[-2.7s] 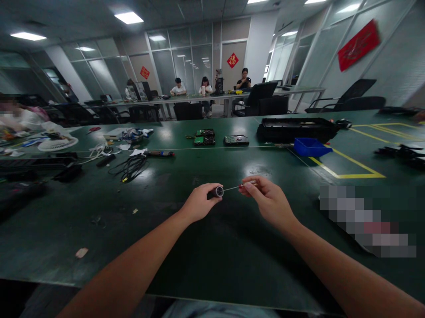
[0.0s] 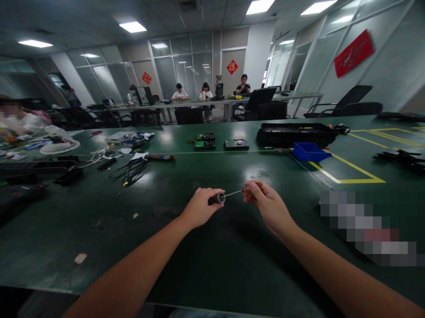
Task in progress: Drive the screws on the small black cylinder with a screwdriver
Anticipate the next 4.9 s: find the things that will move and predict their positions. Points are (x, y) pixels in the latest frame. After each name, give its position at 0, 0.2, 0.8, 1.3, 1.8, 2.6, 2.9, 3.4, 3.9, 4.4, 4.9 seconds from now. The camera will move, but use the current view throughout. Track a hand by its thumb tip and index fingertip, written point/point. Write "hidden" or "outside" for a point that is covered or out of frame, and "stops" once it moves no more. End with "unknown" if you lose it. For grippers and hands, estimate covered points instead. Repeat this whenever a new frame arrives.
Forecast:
right hand: (249, 182)/(244, 185) (249, 182)/(245, 185) (247, 188)/(243, 187) (245, 187)/(240, 192) (251, 180)/(248, 189) (244, 186)/(247, 195) (246, 190)/(243, 191) (246, 187)/(239, 190) (244, 188)/(239, 189) (244, 188)/(242, 188) (252, 180)/(248, 186)

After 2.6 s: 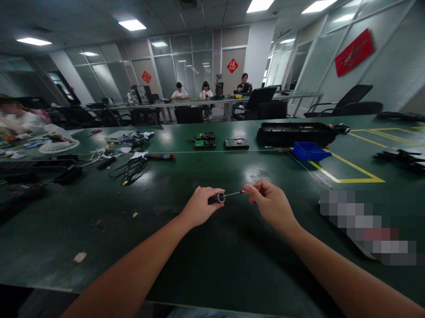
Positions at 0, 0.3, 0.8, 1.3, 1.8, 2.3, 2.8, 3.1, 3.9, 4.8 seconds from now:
right hand: (244, 185)/(247, 194) (246, 189)/(243, 190) (246, 186)/(239, 189) (243, 187)/(239, 188) (244, 187)/(242, 187) (252, 179)/(248, 185) (247, 184)/(245, 188) (246, 187)/(244, 190) (243, 189)/(241, 192) (242, 193)/(239, 193)

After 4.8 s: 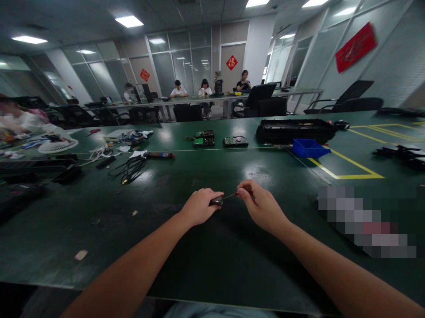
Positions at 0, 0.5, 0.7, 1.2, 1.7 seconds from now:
small screwdriver: (236, 193) (240, 191) (240, 190) (244, 186) (245, 185)
small black cylinder: (216, 201) (216, 197) (215, 195) (220, 193) hidden
left hand: (220, 207)/(224, 194) (219, 204)/(222, 195) (219, 201)/(221, 191) (231, 200)/(225, 193) (221, 194)/(220, 200)
right hand: (240, 190)/(238, 191) (242, 187)/(240, 188) (243, 185)/(242, 187) (248, 182)/(246, 183) (249, 181)/(246, 182)

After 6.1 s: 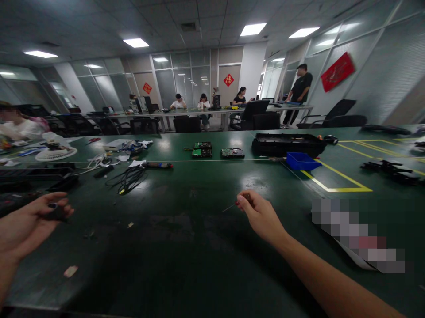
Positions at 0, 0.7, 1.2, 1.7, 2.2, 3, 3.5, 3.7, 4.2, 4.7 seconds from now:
small black cylinder: (56, 213) (207, 208) (215, 209) stops
left hand: (62, 198)/(69, 198) (211, 219)/(215, 206) (217, 214)/(223, 200) (219, 215)/(224, 202) stops
right hand: (239, 196)/(236, 200) (237, 199)/(235, 196) (237, 201)/(236, 205) (241, 199)/(238, 197) (242, 201)/(237, 200) (243, 196)/(240, 195) (248, 189)/(244, 194) (246, 192)/(242, 196) (247, 194)/(243, 196) (240, 197)/(243, 204)

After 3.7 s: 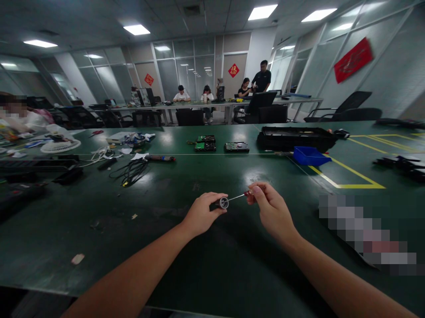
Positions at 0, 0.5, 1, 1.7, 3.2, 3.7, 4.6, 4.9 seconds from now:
right hand: (253, 186)/(248, 190) (253, 188)/(248, 190) (246, 191)/(249, 198) (251, 191)/(244, 185) (247, 190)/(247, 192) (248, 191)/(242, 186) (253, 183)/(250, 189) (250, 187)/(247, 191)

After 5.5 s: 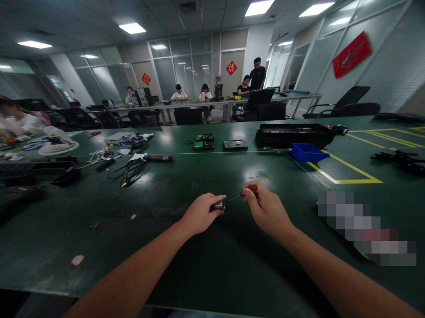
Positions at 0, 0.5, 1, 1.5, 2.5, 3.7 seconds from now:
small black cylinder: (218, 206) (219, 208) (219, 208) (218, 207) (218, 209) (212, 197)
left hand: (221, 212)/(227, 197) (223, 213)/(228, 198) (224, 215)/(228, 200) (222, 213)/(226, 197) (223, 214)/(227, 198) (221, 197)/(217, 197)
right hand: (245, 190)/(242, 191) (240, 194)/(238, 194) (238, 199)/(236, 198) (241, 195)/(238, 195) (240, 195)/(237, 196) (245, 191)/(242, 190)

